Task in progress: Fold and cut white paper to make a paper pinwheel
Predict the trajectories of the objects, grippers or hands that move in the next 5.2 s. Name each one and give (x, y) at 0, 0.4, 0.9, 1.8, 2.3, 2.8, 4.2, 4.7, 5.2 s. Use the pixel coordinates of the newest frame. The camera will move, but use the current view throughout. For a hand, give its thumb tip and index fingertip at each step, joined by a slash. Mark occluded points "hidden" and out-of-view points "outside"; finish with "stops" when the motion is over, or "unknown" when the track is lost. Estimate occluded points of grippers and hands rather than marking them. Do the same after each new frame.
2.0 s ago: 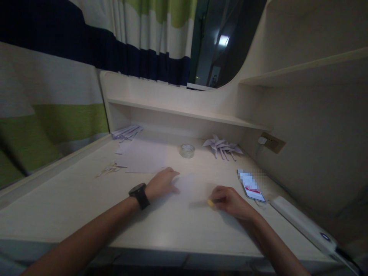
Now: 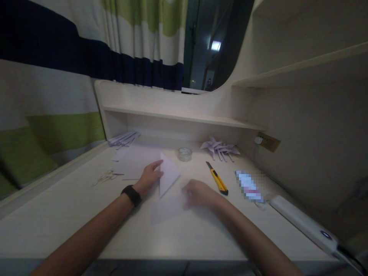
folded white paper triangle: (168, 174) (173, 183) (179, 185) (179, 185) (179, 185) (179, 185) (179, 185) (179, 185) hidden
white paper strip: (171, 207) (175, 211) (176, 216) (187, 181) (185, 171) (184, 169) (185, 172) (186, 172) (185, 180)
left hand: (164, 173)/(164, 161) (170, 179)/(174, 173) (178, 181)/(181, 180) (178, 173)/(178, 179) (178, 178)/(178, 172) (174, 172)/(170, 163) (180, 177)/(181, 178) (178, 174)/(178, 175) (185, 179)/(184, 180)
right hand: (185, 211)/(184, 196) (191, 215)/(187, 196) (193, 215)/(189, 200) (195, 185)/(196, 179) (197, 174)/(201, 167) (196, 178)/(197, 170) (198, 175)/(198, 175) (200, 173)/(200, 174) (199, 177)/(197, 168)

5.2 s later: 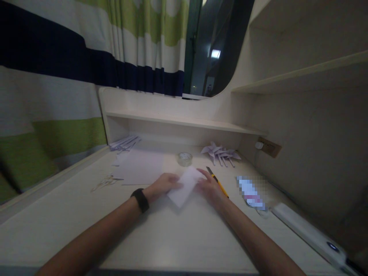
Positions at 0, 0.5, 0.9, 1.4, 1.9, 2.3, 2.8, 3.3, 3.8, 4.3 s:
white paper strip: (185, 186) (184, 179) (186, 187) stops
left hand: (185, 185)/(183, 185) (183, 175)/(184, 173) (179, 181)/(179, 181) (183, 184)/(184, 183) (183, 185)/(185, 183) (184, 186)/(184, 187) (184, 188)/(184, 186) (185, 188)/(185, 187) (184, 186)/(184, 187) (181, 184)/(184, 182)
right hand: (199, 183)/(197, 173) (192, 183)/(192, 186) (196, 185)/(196, 185) (196, 187)/(193, 183) (196, 188)/(194, 184) (195, 188)/(194, 186) (193, 188)/(191, 187) (192, 189)/(191, 188) (193, 188)/(193, 186) (195, 184)/(193, 185)

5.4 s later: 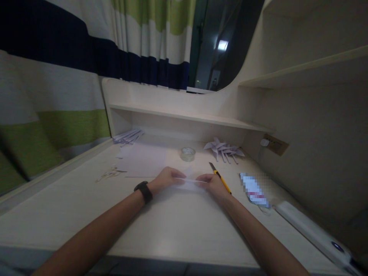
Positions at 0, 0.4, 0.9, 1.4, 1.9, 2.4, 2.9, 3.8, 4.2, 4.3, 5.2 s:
left hand: (184, 183)/(185, 178) (185, 182)/(187, 182) (186, 179)/(184, 185) (187, 179)/(184, 186) (187, 181)/(187, 181) (187, 178)/(189, 178) (188, 180)/(189, 178) (188, 181)/(187, 182) (188, 178)/(184, 186) (188, 177)/(184, 186) (186, 179)/(186, 180)

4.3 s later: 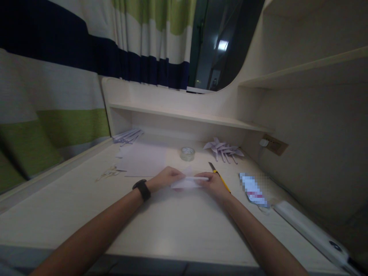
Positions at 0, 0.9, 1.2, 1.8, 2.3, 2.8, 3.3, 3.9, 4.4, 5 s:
left hand: (187, 177)/(184, 186) (186, 179)/(186, 180) (186, 177)/(186, 179) (186, 178)/(186, 177) (188, 181)/(187, 183) (187, 182)/(186, 184) (187, 179)/(187, 185) (186, 179)/(189, 178) stops

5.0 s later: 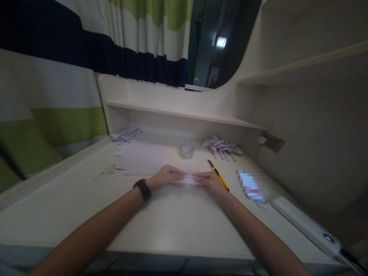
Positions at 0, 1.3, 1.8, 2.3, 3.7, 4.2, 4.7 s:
left hand: (186, 178)/(188, 177) (186, 180)/(189, 178) (186, 180)/(188, 179) (186, 181)/(189, 179) (187, 181)/(186, 184) (187, 176)/(184, 182) (186, 178)/(186, 179)

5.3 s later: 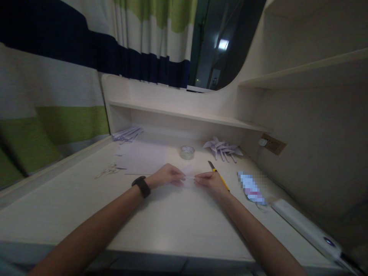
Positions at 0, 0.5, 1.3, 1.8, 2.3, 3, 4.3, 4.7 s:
yellow utility knife: (219, 176) (219, 176) (219, 176) (218, 176) (214, 170) (189, 163) (195, 152) (188, 151)
white paper strip: (189, 178) (191, 180) (192, 180) (178, 148) stops
left hand: (186, 178)/(186, 179) (186, 185)/(193, 177) (190, 185)/(192, 186) (180, 154)/(176, 158) (181, 155)/(179, 156) (180, 153)/(176, 156) (176, 152)/(174, 154) (175, 153)/(172, 153)
right hand: (195, 180)/(195, 178) (191, 184)/(187, 183) (191, 182)/(190, 183) (213, 169)/(219, 170) (212, 172)/(216, 172) (190, 170)/(191, 169) (192, 158)/(194, 152) (187, 157)/(188, 150)

